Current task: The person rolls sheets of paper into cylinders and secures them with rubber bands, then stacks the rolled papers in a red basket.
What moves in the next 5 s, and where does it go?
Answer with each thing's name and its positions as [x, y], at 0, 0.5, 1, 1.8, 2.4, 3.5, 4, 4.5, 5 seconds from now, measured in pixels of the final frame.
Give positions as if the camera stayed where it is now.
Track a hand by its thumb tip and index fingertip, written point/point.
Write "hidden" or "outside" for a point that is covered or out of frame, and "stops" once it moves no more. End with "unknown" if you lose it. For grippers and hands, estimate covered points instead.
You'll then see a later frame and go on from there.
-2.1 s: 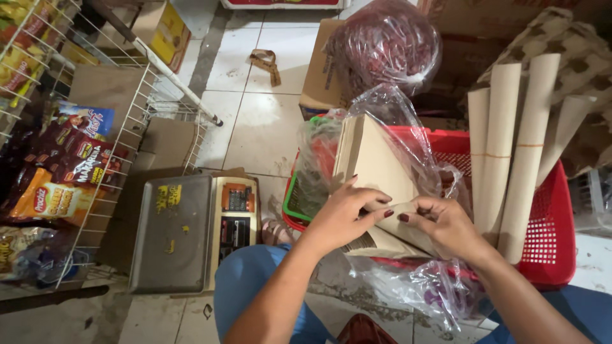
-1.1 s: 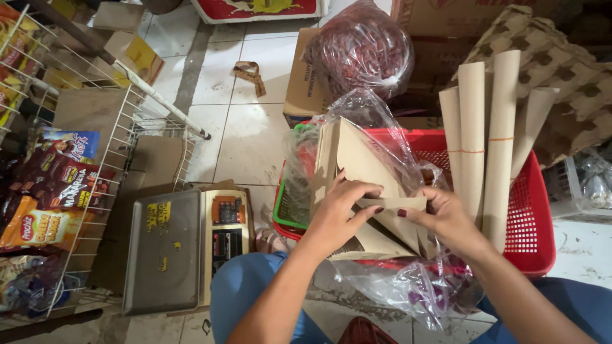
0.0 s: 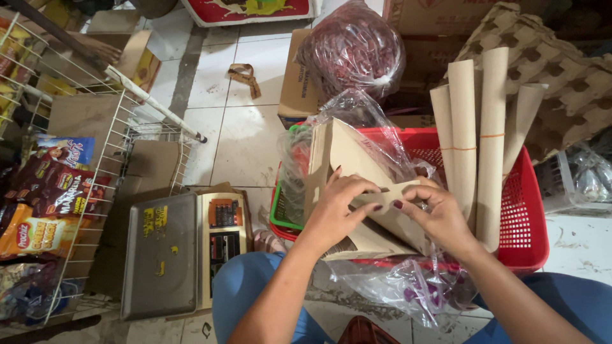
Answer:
left hand: [375, 208]/[375, 193] [368, 200]/[353, 199] [368, 203]/[363, 196] [370, 206]/[371, 202] [377, 209]/[371, 206] [367, 194]/[366, 189] [379, 216]/[378, 198] [372, 203]/[362, 200] [371, 199]/[366, 188]
right hand: [399, 207]/[402, 206] [377, 253]/[373, 232] [381, 236]/[384, 235] [403, 208]/[403, 200] [393, 212]/[402, 186] [404, 200]/[400, 201] [408, 194]/[409, 194] [403, 199]/[405, 199] [398, 204]/[397, 201]

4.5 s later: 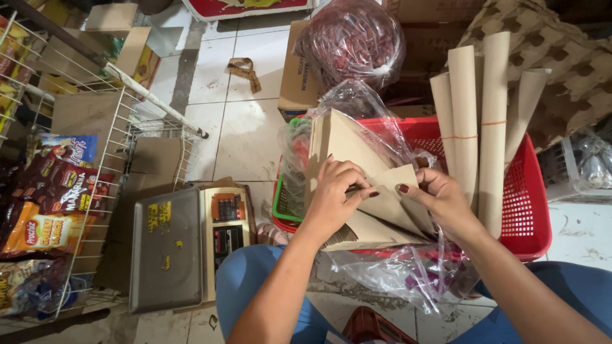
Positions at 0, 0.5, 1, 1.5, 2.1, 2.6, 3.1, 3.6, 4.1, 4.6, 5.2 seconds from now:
brown paper sheets: [379, 178] [377, 178] [374, 182] [377, 177] [377, 177] [392, 165] [470, 153] [517, 177] [368, 119] [350, 142] [347, 142]
left hand: [373, 193]/[363, 190] [372, 189]/[367, 178] [371, 188]/[360, 187] [373, 188]/[368, 176] [376, 193]/[370, 185] [376, 189]/[309, 138] [357, 188]/[337, 148] [365, 198]/[367, 178] [326, 155]/[334, 143] [333, 163]/[335, 146] [327, 173]/[324, 141]
right hand: [404, 188]/[405, 189] [399, 194]/[398, 191] [375, 236]/[367, 229] [383, 219]/[394, 217] [405, 193]/[410, 187] [448, 209]/[444, 194] outside outside [484, 139]/[487, 131] [364, 219]/[362, 169] [400, 200]/[378, 190]

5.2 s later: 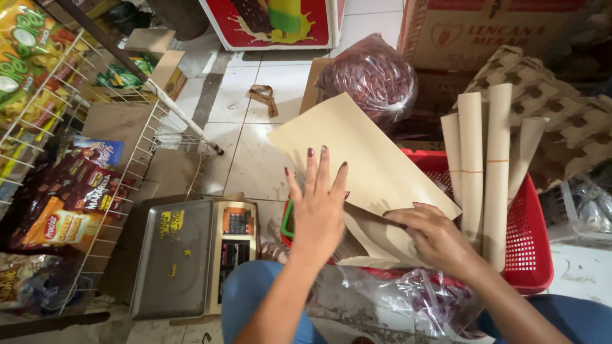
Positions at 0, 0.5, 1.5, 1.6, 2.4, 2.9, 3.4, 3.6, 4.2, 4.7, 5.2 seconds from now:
brown paper sheets: [363, 167] [352, 186] [339, 209] [341, 212] [349, 215] [345, 218] [347, 219] [347, 220] [326, 218] [334, 230] [314, 199]
left hand: [344, 194]/[344, 164] [345, 224]/[350, 227] [347, 244]/[342, 244] [343, 244]/[339, 245] [350, 263]/[341, 260] [326, 261]/[337, 241] [325, 255]/[334, 233] [324, 253]/[333, 233] [315, 253]/[330, 229] [306, 239]/[315, 234] [290, 187]/[244, 176]
right hand: [409, 226]/[389, 214] [429, 234]/[419, 228] [386, 250]/[383, 246] [390, 257]/[384, 248] [384, 261]/[372, 244] [386, 244]/[378, 247] [378, 236]/[373, 243] [378, 237]/[378, 240] [379, 232]/[374, 249] [384, 265]/[379, 236] [376, 253]/[374, 227]

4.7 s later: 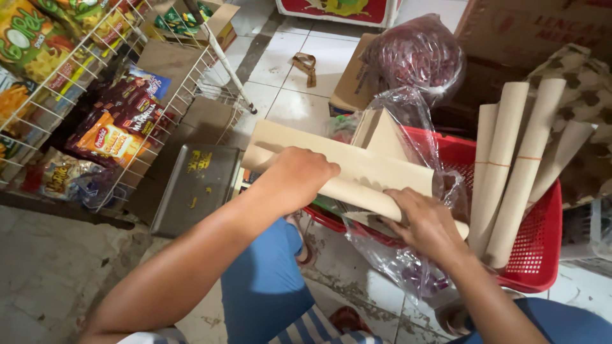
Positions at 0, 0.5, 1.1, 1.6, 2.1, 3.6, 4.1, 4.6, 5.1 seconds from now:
brown paper sheets: [346, 177] [333, 147] [341, 146] [356, 149] [347, 143] [356, 166] [348, 162] [346, 161] [355, 166]
left hand: [318, 177]/[327, 175] [315, 125]/[274, 112] [318, 144]/[325, 131] [328, 133]/[334, 125] [317, 130]/[312, 117] [288, 123]/[297, 117] [318, 129]/[324, 120] [309, 127]/[319, 123] [318, 125]/[323, 114]
right hand: [384, 221]/[387, 193] [380, 211]/[384, 189] [378, 206]/[383, 175] [388, 200]/[390, 190] [373, 205]/[380, 178] [378, 202]/[384, 175] [387, 193]/[383, 176] [394, 196]/[396, 182] [389, 221]/[398, 189]

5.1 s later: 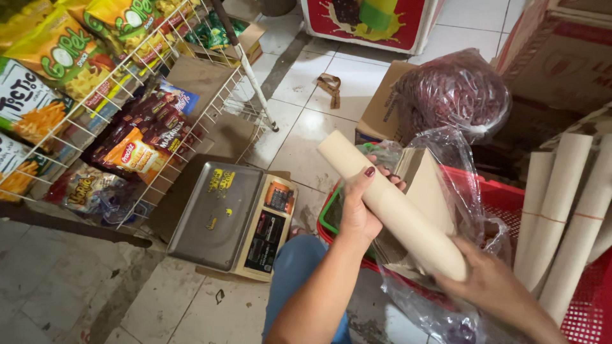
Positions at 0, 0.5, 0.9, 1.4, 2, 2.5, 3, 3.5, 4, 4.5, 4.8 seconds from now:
brown paper sheets: [402, 218] [416, 246] [419, 245] [425, 235] [423, 245] [411, 220] [425, 243] [417, 224] [418, 224] [416, 219] [411, 227]
left hand: [369, 175]/[372, 161] [367, 165]/[358, 154] [359, 166]/[343, 154] [365, 166]/[362, 160] [367, 168]/[371, 162] [375, 172]/[374, 168] [396, 188]/[397, 179] [416, 195]/[411, 188] [415, 189]/[408, 183] [415, 193]/[407, 188] [406, 187]/[403, 180]
right hand: [434, 280]/[442, 242] [444, 316]/[436, 264] [449, 315]/[449, 267] [460, 290]/[468, 254] [460, 317]/[447, 274] [464, 291]/[469, 261] [450, 315]/[440, 271] [448, 296]/[449, 265] [449, 297]/[457, 264] [458, 293]/[469, 269] [446, 312]/[448, 279]

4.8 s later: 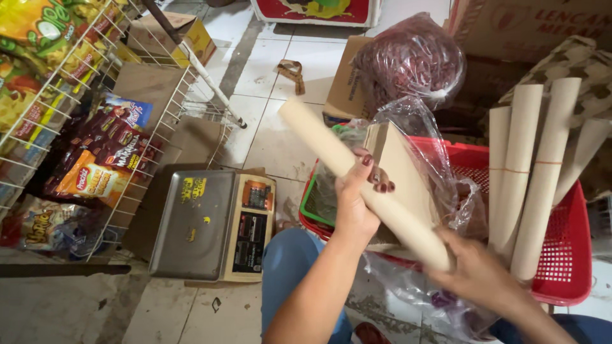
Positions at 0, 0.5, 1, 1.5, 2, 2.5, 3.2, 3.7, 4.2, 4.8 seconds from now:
brown paper sheets: [382, 201] [386, 202] [372, 211] [388, 230] [391, 236] [408, 245] [429, 265] [435, 278] [431, 268] [409, 251]
orange rubber band: hidden hidden hidden hidden hidden [490, 189] [525, 200] [525, 214] [479, 219] [433, 211]
left hand: [368, 163]/[365, 156] [384, 166]/[381, 165] [357, 161]/[353, 159] [393, 183]/[389, 176] [410, 197]/[405, 192] [441, 232]/[436, 220] [463, 273]/[464, 247] [477, 285]/[473, 255] [471, 269]/[470, 237] [447, 239]/[442, 204]
right hand: [427, 277]/[427, 244] [419, 274]/[422, 248] [415, 278]/[412, 250] [438, 214]/[431, 207] [435, 210]/[440, 212] [513, 187]/[507, 181] [514, 210]/[550, 146] [505, 219]/[525, 171] [469, 230]/[498, 183] [461, 228]/[462, 209]

